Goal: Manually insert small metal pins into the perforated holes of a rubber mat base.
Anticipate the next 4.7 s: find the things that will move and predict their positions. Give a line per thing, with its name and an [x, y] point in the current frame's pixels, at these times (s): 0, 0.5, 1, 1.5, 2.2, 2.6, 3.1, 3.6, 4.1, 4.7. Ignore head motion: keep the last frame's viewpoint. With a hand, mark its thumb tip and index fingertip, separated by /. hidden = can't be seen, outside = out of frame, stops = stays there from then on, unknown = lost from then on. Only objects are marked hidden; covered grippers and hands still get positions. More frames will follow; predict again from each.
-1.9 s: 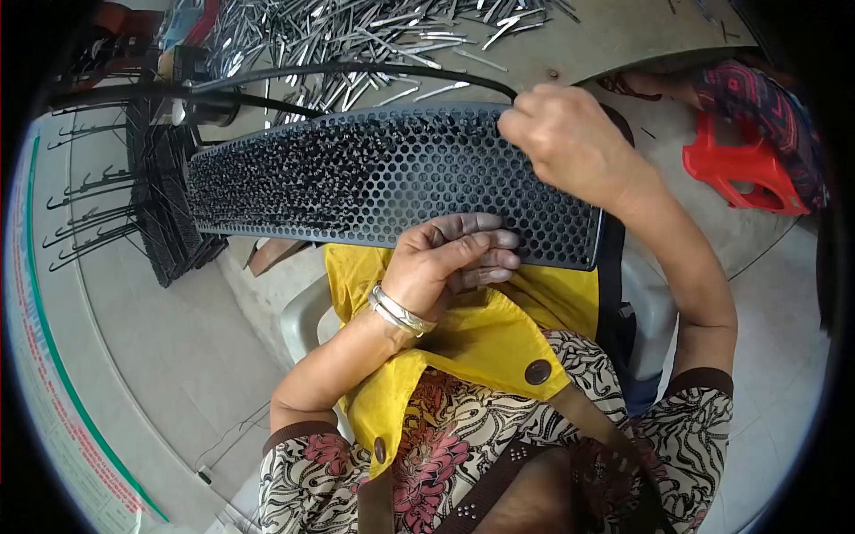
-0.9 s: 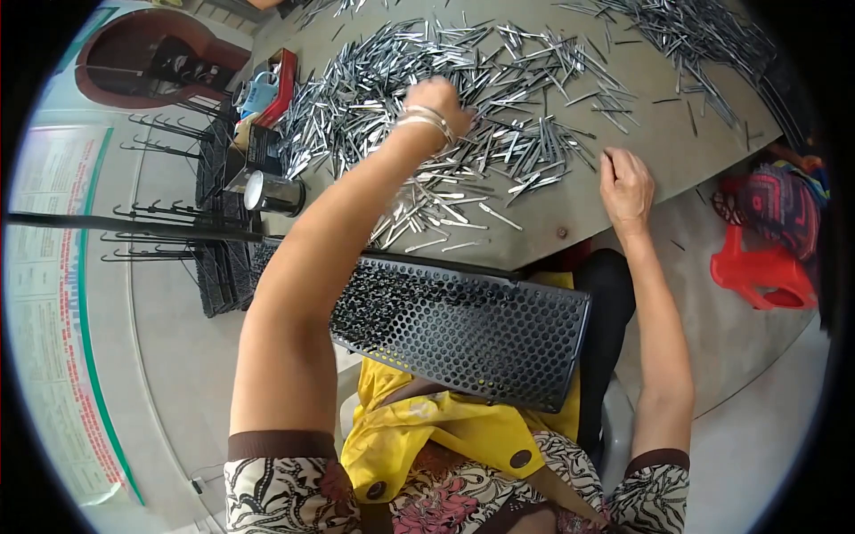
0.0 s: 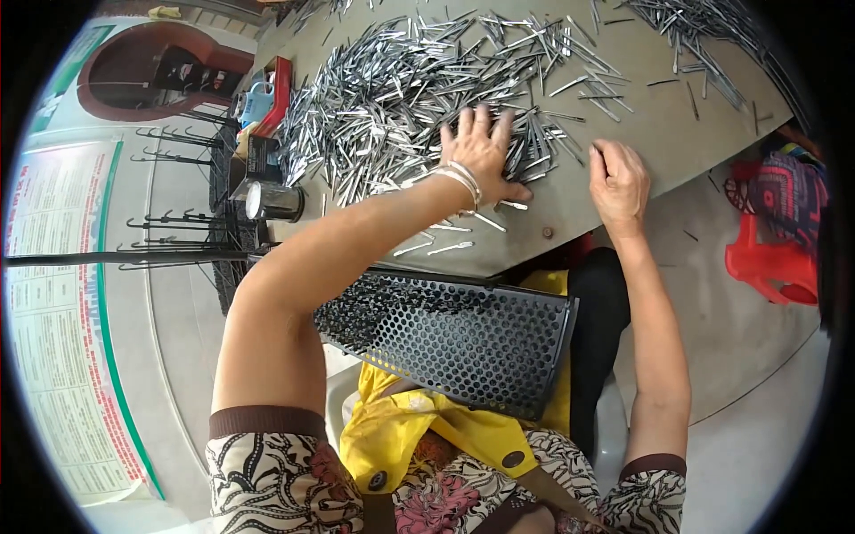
bundle of metal pins: hidden hidden hidden [400, 68] [383, 83] [371, 96] [403, 359] [431, 422] [439, 425] [396, 368]
left hand: [523, 198]/[501, 109] [457, 134]/[447, 92] [456, 126]/[447, 112] [418, 88]/[400, 78] [401, 81]/[392, 79] [383, 63]/[381, 68] [428, 365]/[426, 358] [450, 416]/[451, 394] [450, 418]/[458, 405] [386, 341]/[392, 348]
right hand: [596, 150]/[599, 146] [597, 149]/[600, 147] [597, 149]/[600, 145] [597, 149]/[601, 144] [603, 147]/[607, 143] [609, 146]/[614, 141] [414, 299]/[433, 218] [399, 375]/[397, 372] [402, 390]/[410, 361] [404, 395]/[404, 388]

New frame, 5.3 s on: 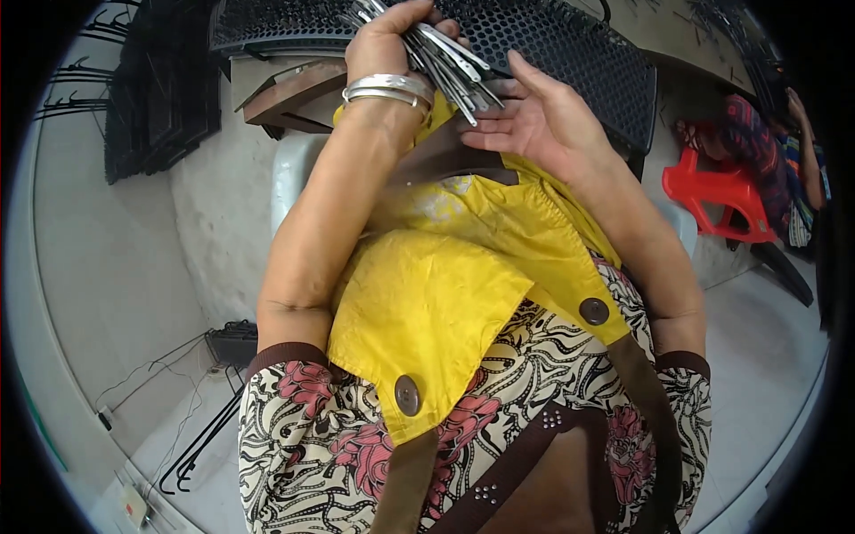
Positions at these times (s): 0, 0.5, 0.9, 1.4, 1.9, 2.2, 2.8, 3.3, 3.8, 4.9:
bundle of metal pins: [430, 53] [459, 77] [459, 70] [480, 82] [479, 92] [455, 98] [448, 121] [459, 130] [463, 132] [464, 137]
thin metal pin: hidden hidden hidden hidden hidden hidden [501, 110] [560, 9] hidden hidden
left hand: [422, 5]/[422, 15] [469, 37]/[463, 40] [481, 40]/[470, 42] [523, 80]/[495, 61] [512, 91]/[492, 70] [487, 103]/[475, 86] [479, 130]/[471, 115] [487, 138]/[478, 129] [491, 144]/[484, 132] [494, 150]/[492, 129]
right hand: [514, 55]/[476, 88] [510, 77]/[476, 74] [515, 78]/[479, 73] [514, 92]/[489, 81] [513, 98]/[479, 88] [505, 108]/[491, 105] [517, 94]/[517, 94] outside [535, 7]/outside outside

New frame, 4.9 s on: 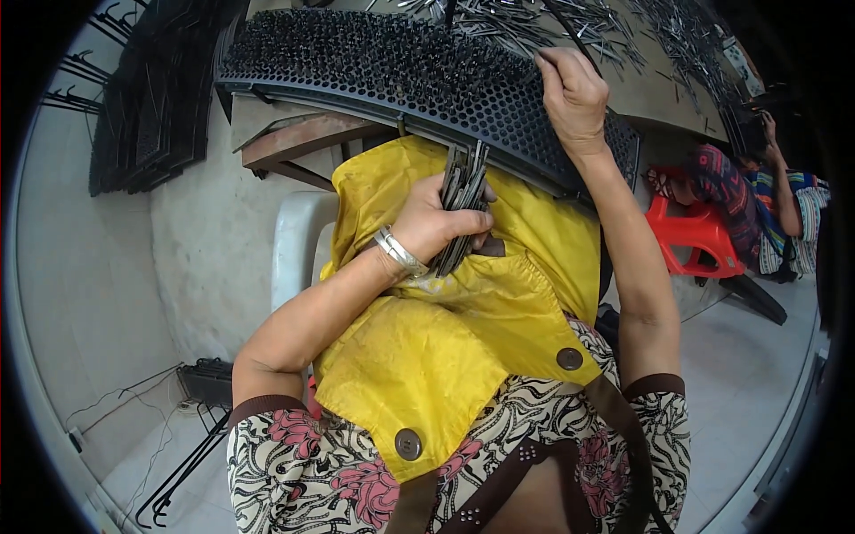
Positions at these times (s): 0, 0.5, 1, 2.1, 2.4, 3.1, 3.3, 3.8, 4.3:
small pinch of metal pins: hidden hidden [493, 168] [529, 78] [527, 85] [513, 90] [509, 93] hidden hidden
left hand: [490, 220]/[488, 199] [491, 221]/[492, 200] [494, 221]/[498, 190] [489, 223]/[497, 186] [487, 222]/[496, 187] [476, 214]/[481, 183] [477, 216]/[481, 182] [477, 216]/[483, 182] [475, 214]/[474, 202]
right hand: [543, 57]/[547, 52] [517, 107]/[519, 95] [517, 136]/[511, 135] [548, 71]/[542, 67] [548, 80]/[543, 76] [532, 89]/[527, 87] [524, 91]/[519, 90] [502, 86]/[506, 91] [474, 164]/[470, 156]

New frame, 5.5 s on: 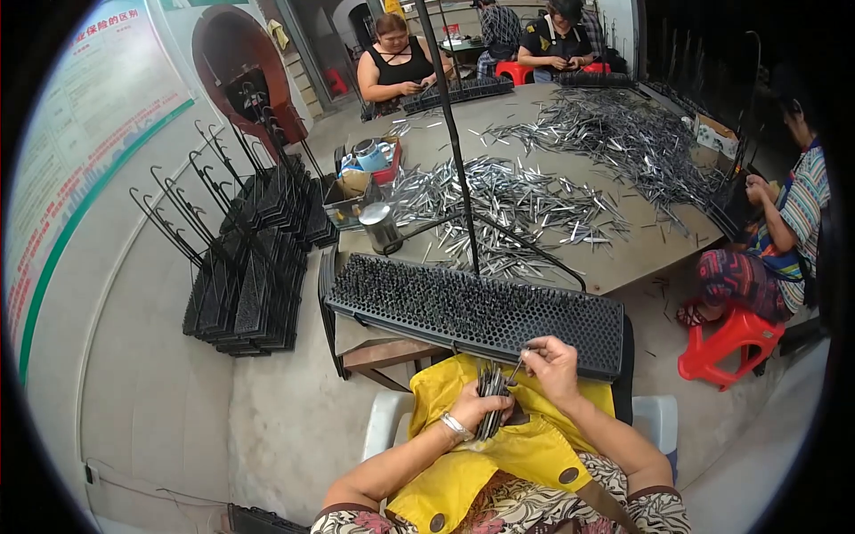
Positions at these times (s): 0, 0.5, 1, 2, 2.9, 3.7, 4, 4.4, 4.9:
thin metal pin: [517, 367] [528, 357] [535, 345] [529, 294] hidden hidden hidden hidden hidden
thin metal pin: hidden hidden hidden hidden [503, 372] [517, 298] hidden hidden hidden
thin metal pin: hidden hidden hidden hidden hidden hidden hidden [494, 360] [515, 293]
left hand: [511, 399]/[509, 390] [497, 387]/[495, 373] [494, 388]/[492, 372] [503, 386]/[502, 371] [515, 394]/[512, 382] [511, 389]/[510, 375] [514, 392]/[513, 378] [519, 400]/[518, 387] [514, 393]/[512, 378]
right hand: [523, 353]/[525, 349] [532, 345]/[537, 344] [541, 337]/[544, 337] [538, 281]/[541, 278] [507, 358]/[507, 359] [527, 287]/[526, 281] [512, 310]/[511, 299] [505, 338]/[502, 332] [520, 289]/[520, 282]

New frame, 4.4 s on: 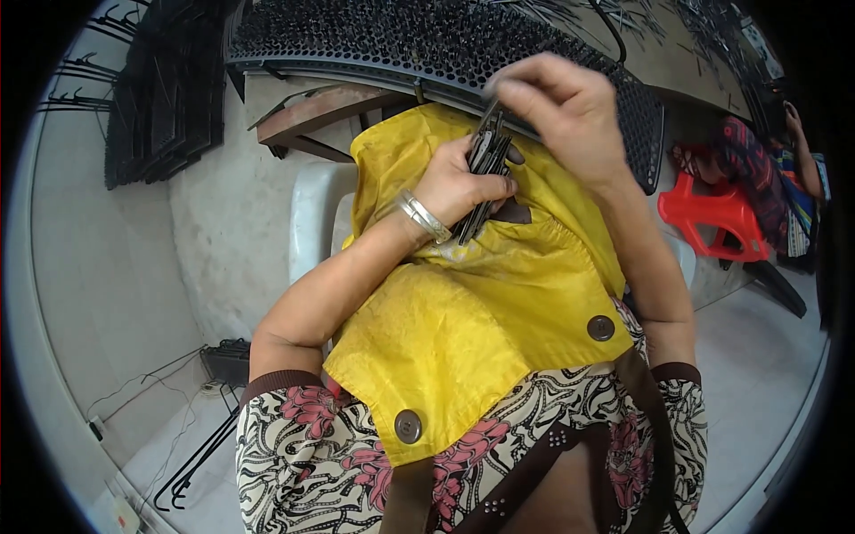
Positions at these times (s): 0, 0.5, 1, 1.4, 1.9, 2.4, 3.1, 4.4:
thin metal pin: [488, 117] [525, 31] hidden hidden hidden hidden hidden hidden
small pinch of metal pins: hidden hidden hidden hidden [563, 64] [544, 43] hidden hidden
left hand: [516, 187]/[516, 166] [510, 174]/[506, 152] [509, 177]/[510, 154] [513, 182]/[514, 158] [513, 185]/[519, 160] stops
right hand: [512, 87]/[505, 78] [535, 28]/[535, 18] [516, 45]/[513, 32] [502, 88]/[503, 84] [581, 46]/[578, 46] [556, 35]/[560, 33] [526, 46]/[534, 34] [564, 75]/[557, 76]

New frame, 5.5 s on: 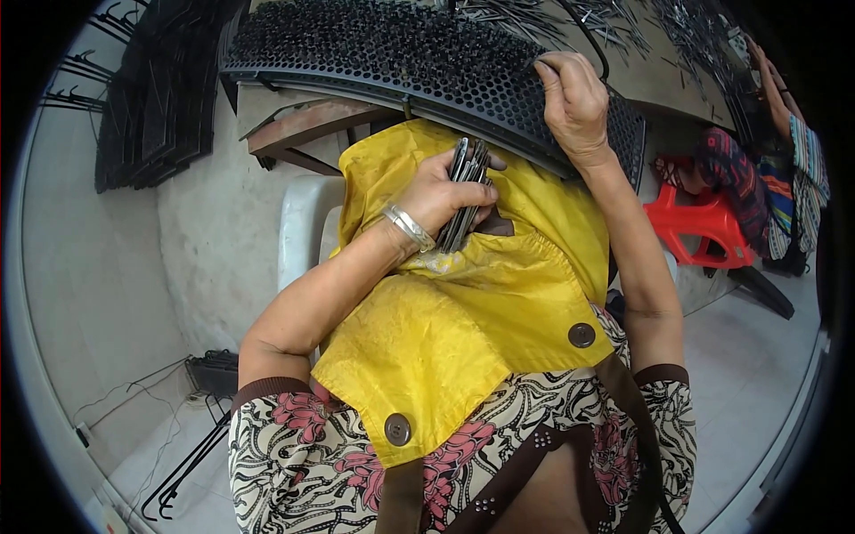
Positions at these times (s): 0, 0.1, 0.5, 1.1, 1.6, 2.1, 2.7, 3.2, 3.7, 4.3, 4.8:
bundle of metal pins: [464, 192] [463, 192] [465, 191] [467, 191] [467, 189] [468, 199] [422, 156] [451, 97] [483, 128] [457, 141] [424, 191]
small pinch of metal pins: [529, 82] [529, 80] [531, 67] [524, 68] [519, 55] [523, 71] hidden hidden hidden hidden hidden

